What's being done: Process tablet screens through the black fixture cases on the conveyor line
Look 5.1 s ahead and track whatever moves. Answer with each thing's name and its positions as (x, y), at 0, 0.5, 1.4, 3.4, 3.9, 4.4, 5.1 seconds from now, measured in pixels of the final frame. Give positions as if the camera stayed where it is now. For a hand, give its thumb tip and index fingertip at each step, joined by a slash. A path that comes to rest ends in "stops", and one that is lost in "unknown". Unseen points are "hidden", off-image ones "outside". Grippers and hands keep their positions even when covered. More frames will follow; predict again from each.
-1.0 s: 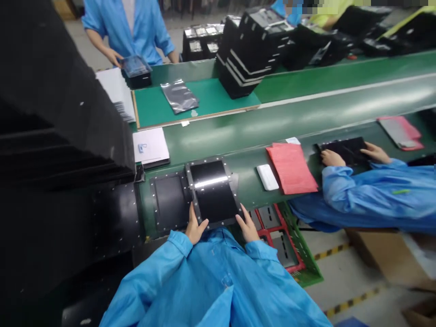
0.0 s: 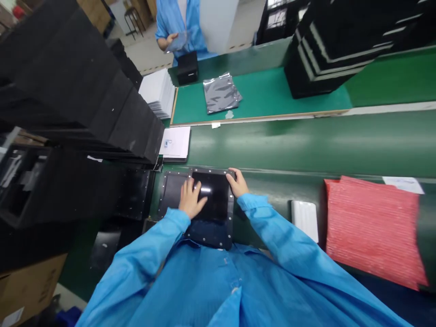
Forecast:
black studded fixture lid: (173, 193) (173, 193) (173, 198) (208, 211) (190, 206) (190, 206) hidden
black studded fixture lid: (131, 193) (131, 193) (131, 193) (131, 193) (131, 193) (159, 200) (208, 202)
left hand: (204, 198)/(199, 184) (204, 240)/(211, 241) (169, 195)/(165, 192) (173, 225)/(174, 219) unknown
right hand: (225, 173)/(226, 169) (209, 183)/(202, 183) (192, 220)/(192, 231) (227, 171)/(228, 166) (152, 198)/(154, 191) (175, 201)/(178, 203) (230, 207)/(235, 193)

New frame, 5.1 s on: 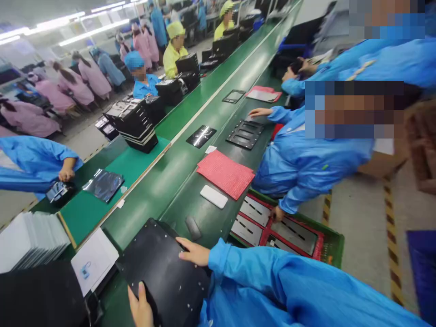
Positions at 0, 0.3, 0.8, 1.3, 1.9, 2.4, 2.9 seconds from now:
black studded fixture lid: (163, 272) (164, 278) (163, 271) (164, 274) (127, 297) (126, 305) hidden
black studded fixture base: hidden hidden hidden hidden (162, 270) (164, 274) (161, 281)
small flat dark pry tool: (193, 227) (193, 230) (188, 212) (181, 240) (189, 230) (196, 232) (196, 232)
left hand: (137, 279)/(130, 276) (138, 280)/(132, 277) (139, 280)/(133, 277) (137, 282)/(128, 277) (154, 316)/(122, 295) (140, 297)/(133, 293) (140, 292)/(138, 288)
right hand: (178, 252)/(174, 236) (195, 243)/(186, 220) (193, 219)/(185, 211) (185, 235)/(180, 236) (181, 236)/(177, 225) (180, 267)/(169, 243) (166, 259)/(163, 262)

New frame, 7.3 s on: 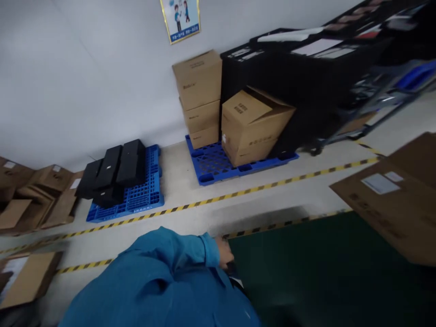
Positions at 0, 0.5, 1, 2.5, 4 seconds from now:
cardboard box with dividers: (399, 200) (399, 200) outside (399, 232) (386, 225)
left hand: (227, 269)/(226, 262) (220, 241)/(216, 236) (245, 177)/(242, 177) (342, 181)/(355, 166) (388, 178)/(376, 176)

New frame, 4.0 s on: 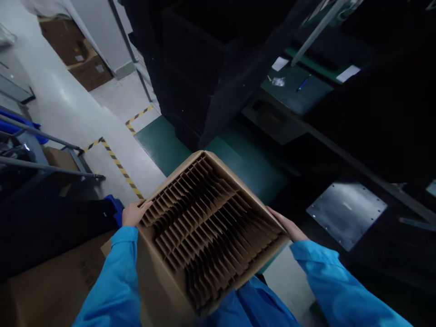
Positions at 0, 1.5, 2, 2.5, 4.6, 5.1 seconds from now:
cardboard box with dividers: (208, 232) (276, 151) (296, 136) (299, 153) stops
left hand: (148, 204)/(145, 204) (204, 133)/(201, 136) (239, 154)/(226, 154) (357, 233)/(340, 209) outside outside

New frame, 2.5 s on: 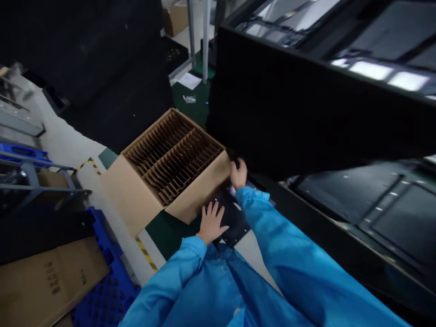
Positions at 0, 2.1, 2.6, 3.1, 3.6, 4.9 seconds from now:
left hand: (227, 226)/(222, 206) (412, 253)/(403, 247) outside outside outside outside

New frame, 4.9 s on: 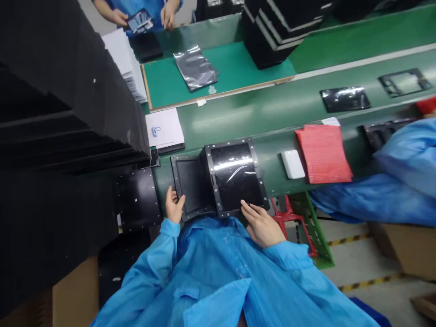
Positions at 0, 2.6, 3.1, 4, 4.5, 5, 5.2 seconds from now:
silver-backed tablet screen assembly: hidden outside outside outside (25, 291) hidden hidden
left hand: (185, 193)/(175, 185) outside unknown
right hand: (249, 223)/(235, 208) outside unknown

